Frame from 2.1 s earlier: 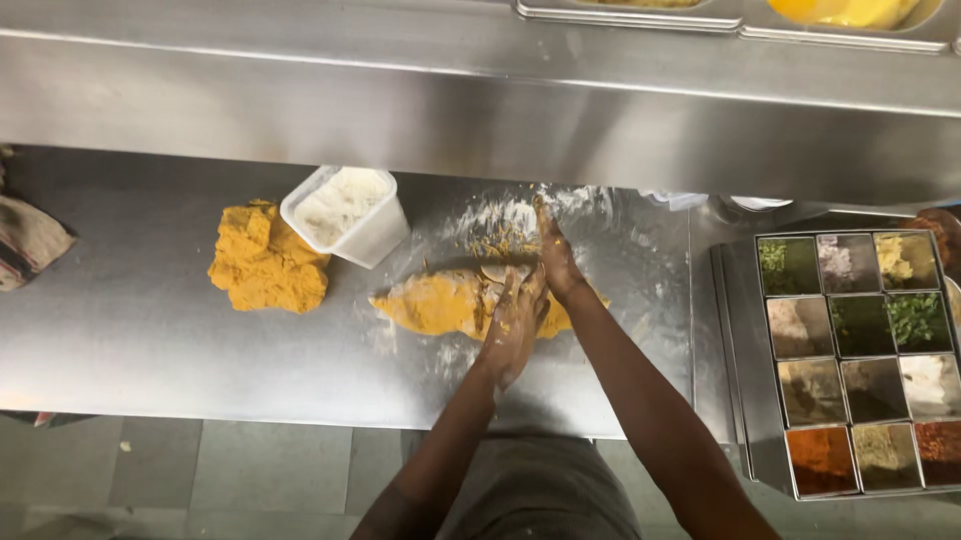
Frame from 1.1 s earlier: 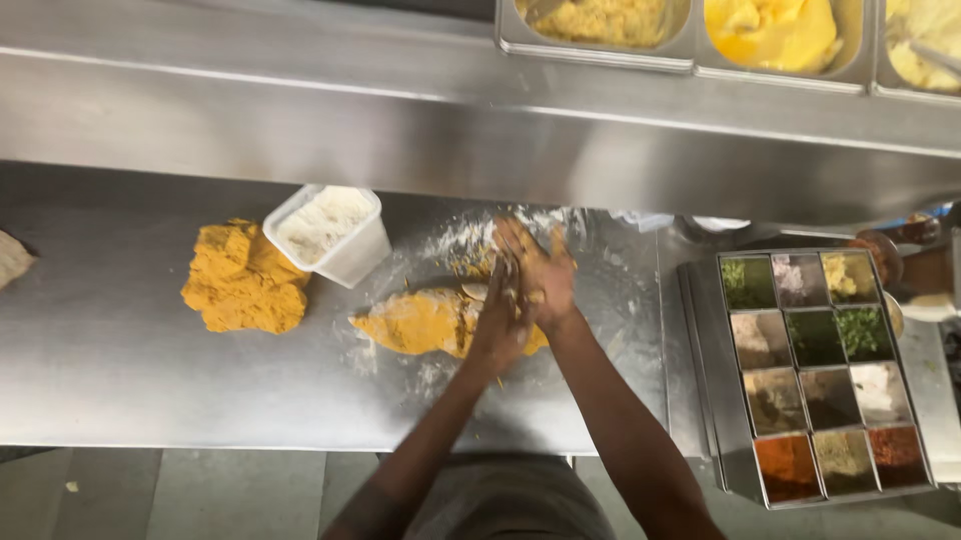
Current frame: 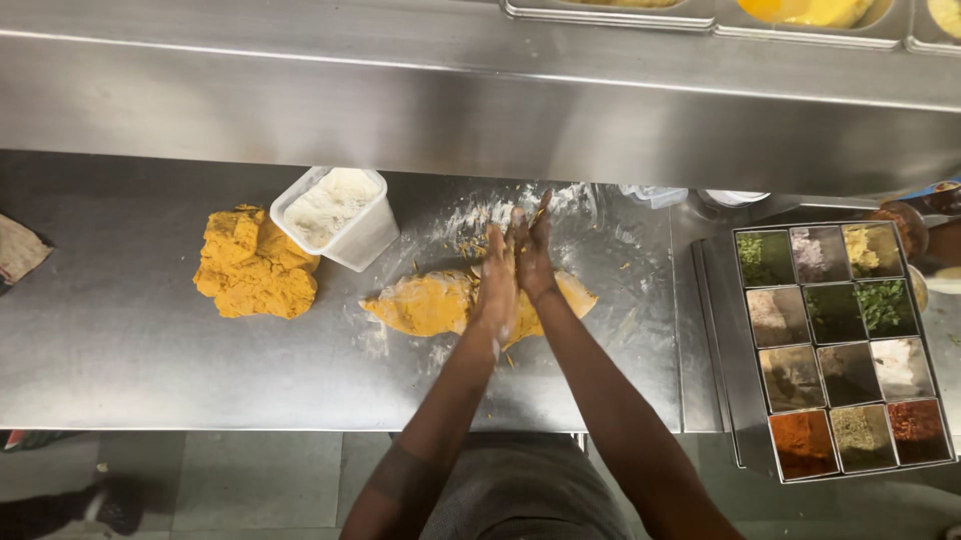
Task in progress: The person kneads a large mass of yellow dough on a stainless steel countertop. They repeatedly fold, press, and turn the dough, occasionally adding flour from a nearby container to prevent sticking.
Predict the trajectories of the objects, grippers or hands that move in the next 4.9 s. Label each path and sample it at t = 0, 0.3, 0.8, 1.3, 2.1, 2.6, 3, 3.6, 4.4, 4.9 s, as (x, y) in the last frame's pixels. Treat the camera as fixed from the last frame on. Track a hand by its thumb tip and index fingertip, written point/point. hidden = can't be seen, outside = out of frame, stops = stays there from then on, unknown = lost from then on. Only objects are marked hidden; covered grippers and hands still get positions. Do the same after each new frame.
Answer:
left hand: (491, 225)/(503, 223) (464, 223)/(475, 226) (431, 215)/(489, 185) (422, 209)/(472, 196) (435, 213)/(504, 194) (490, 240)/(511, 234) (491, 212)/(511, 216) (536, 274)/(520, 243) (518, 264)/(509, 240) (488, 247)/(506, 247)
right hand: (524, 213)/(555, 195) (512, 245)/(522, 220) (510, 280)/(500, 257) (519, 253)/(491, 243) (520, 249)/(503, 241) (519, 249)/(499, 230) (532, 260)/(513, 239) (606, 239)/(524, 215) (594, 238)/(525, 215) (555, 268)/(500, 245)

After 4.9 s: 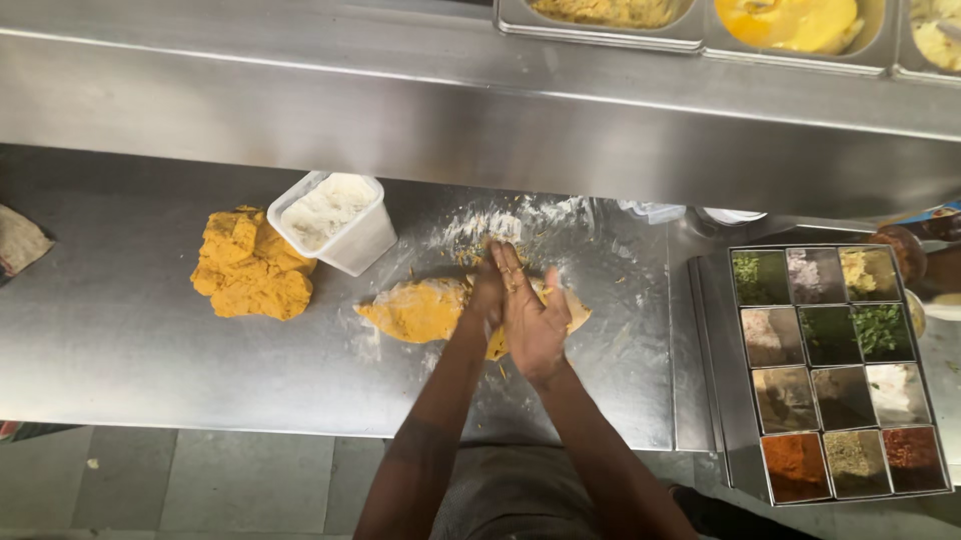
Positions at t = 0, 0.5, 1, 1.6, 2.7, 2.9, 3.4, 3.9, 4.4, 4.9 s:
left hand: (487, 252)/(506, 253) (520, 260)/(492, 245) (475, 225)/(492, 235) (484, 231)/(502, 233) (477, 232)/(501, 248) (505, 258)/(503, 245) (503, 240)/(513, 265) (499, 265)/(507, 270) (461, 230)/(520, 238) (454, 264)/(479, 248)
right hand: (551, 274)/(497, 250) (573, 262)/(514, 243) (526, 283)/(483, 261) (526, 281)/(488, 271) (465, 340)/(479, 269) (485, 337)/(489, 276) (480, 351)/(495, 293) (500, 359)/(498, 328) (553, 289)/(507, 271) (549, 236)/(562, 216)

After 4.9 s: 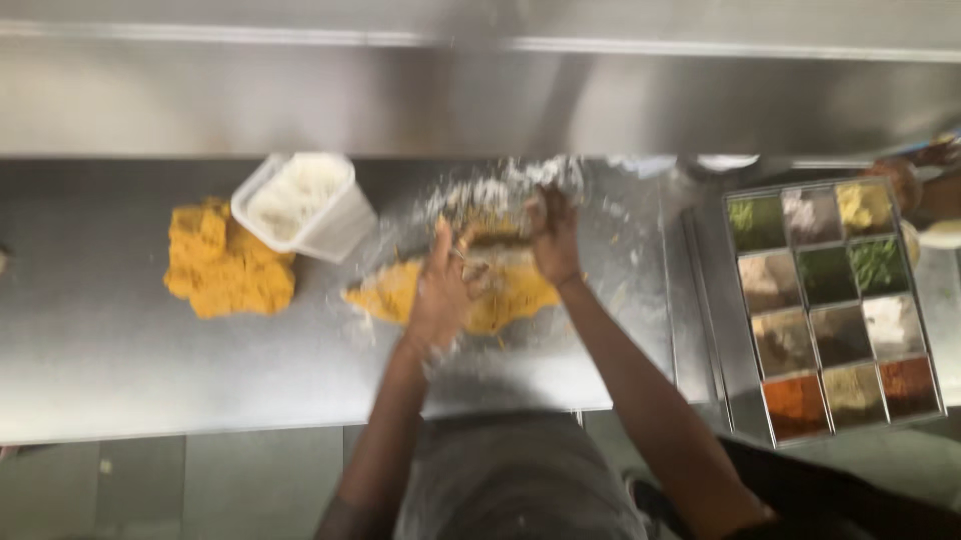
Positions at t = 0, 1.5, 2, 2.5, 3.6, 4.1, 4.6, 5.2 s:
large floured yellow dough: (471, 291) (471, 291) (491, 300) (501, 256) (520, 316) (479, 289) stops
small piece of yellow dough: hidden hidden hidden hidden hidden hidden (627, 237) (486, 196)
left hand: (431, 248)/(457, 229) (404, 331)/(380, 277) (465, 328)/(456, 292) (525, 260)/(519, 228) (522, 310)/(498, 283) (505, 310)/(486, 287) (497, 340)/(488, 305) (512, 334)/(497, 302)
right hand: (529, 209)/(540, 186) (486, 334)/(535, 320) (587, 275)/(592, 270) (549, 256)/(579, 251) (542, 302)/(568, 291) (561, 263)/(558, 270) (613, 246)/(647, 228) (487, 206)/(482, 185)

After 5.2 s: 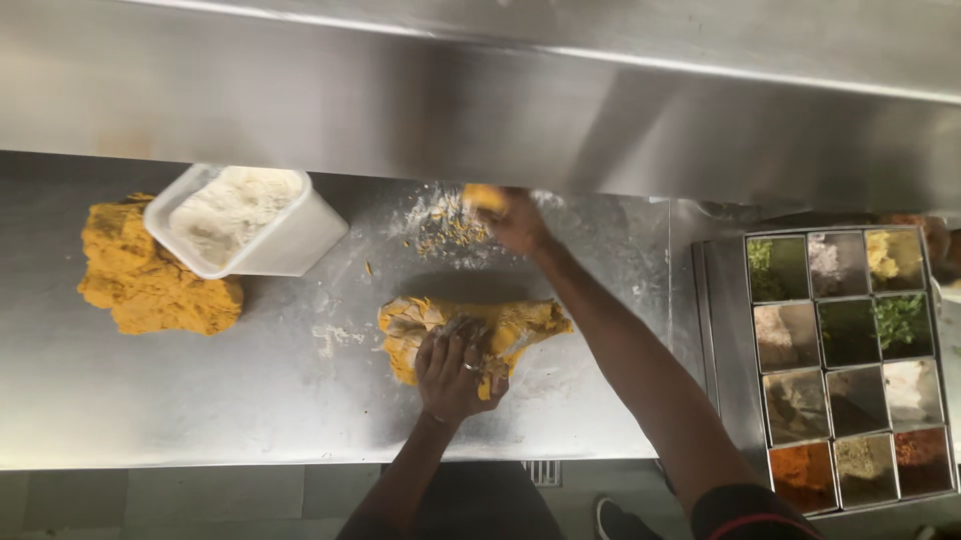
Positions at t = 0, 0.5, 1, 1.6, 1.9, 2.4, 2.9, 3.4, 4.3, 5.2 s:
large floured yellow dough: (463, 336) (460, 337) (462, 333) (461, 337) (458, 333) (467, 337) (463, 325) (476, 269) (448, 380) (471, 311)
small piece of yellow dough: (483, 198) (443, 168) (554, 192) (471, 247) (392, 227) (495, 277) hidden hidden hidden hidden
left hand: (498, 365)/(485, 326) (499, 361)/(484, 319) (504, 361)/(486, 319) (500, 362)/(483, 321) (500, 356)/(483, 319) (509, 361)/(484, 317) (488, 345)/(463, 314) (508, 191)/(483, 180) (453, 380)/(446, 338) (472, 277)/(457, 268)
right hand: (484, 211)/(480, 186) (443, 186)/(439, 159) (549, 205)/(542, 176) (476, 259)/(457, 243) (398, 233)/(370, 221) (501, 290)/(487, 271) (497, 302)/(515, 267) (515, 214)/(529, 217) (475, 377)/(495, 342) (496, 281)/(505, 275)

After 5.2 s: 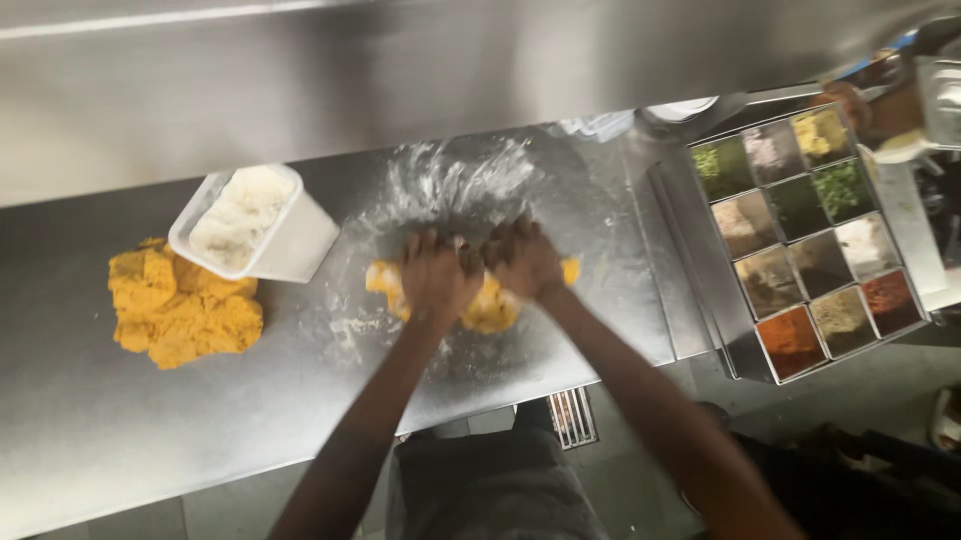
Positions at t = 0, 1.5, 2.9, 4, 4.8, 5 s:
large floured yellow dough: (475, 287) (484, 364) (474, 266) (467, 142) (488, 274) (490, 278)
left hand: (468, 254)/(451, 251) (473, 380)/(451, 342) (449, 230)/(428, 217) (439, 110)/(423, 94) (472, 349)/(460, 306) (433, 329)/(382, 255)
right hand: (490, 254)/(497, 247) (500, 372)/(516, 330) (498, 241)/(509, 207) (490, 95)/(491, 94) (539, 336)/(530, 303) (553, 296)/(599, 241)

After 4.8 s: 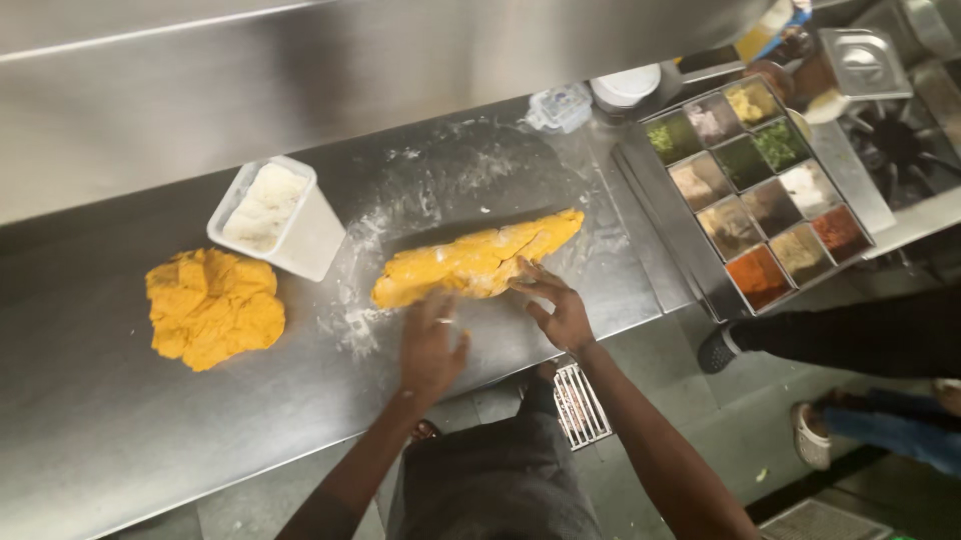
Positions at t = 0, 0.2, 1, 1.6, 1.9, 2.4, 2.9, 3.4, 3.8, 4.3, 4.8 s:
large floured yellow dough: (476, 260) (479, 265) (492, 276) (477, 274) (468, 261) (470, 281) (460, 260) (472, 311) (456, 275) (470, 296) (481, 336)
left hand: (469, 330)/(453, 287) (430, 318)/(376, 254) (446, 267)/(420, 277) (468, 241)/(451, 229) (457, 204)/(448, 184) (466, 265)/(449, 252) (434, 190)/(420, 210) (463, 310)/(449, 292) (435, 241)/(426, 262) (448, 271)/(432, 263) (468, 317)/(447, 310)
right hand: (530, 312)/(517, 281) (538, 277)/(572, 221) (546, 249)/(548, 276) (468, 231)/(483, 217) (472, 203)/(480, 211) (478, 264)/(481, 256) (456, 188)/(462, 198) (471, 301)/(472, 281) (445, 231)/(464, 234) (464, 259)/(471, 252) (480, 323)/(487, 305)

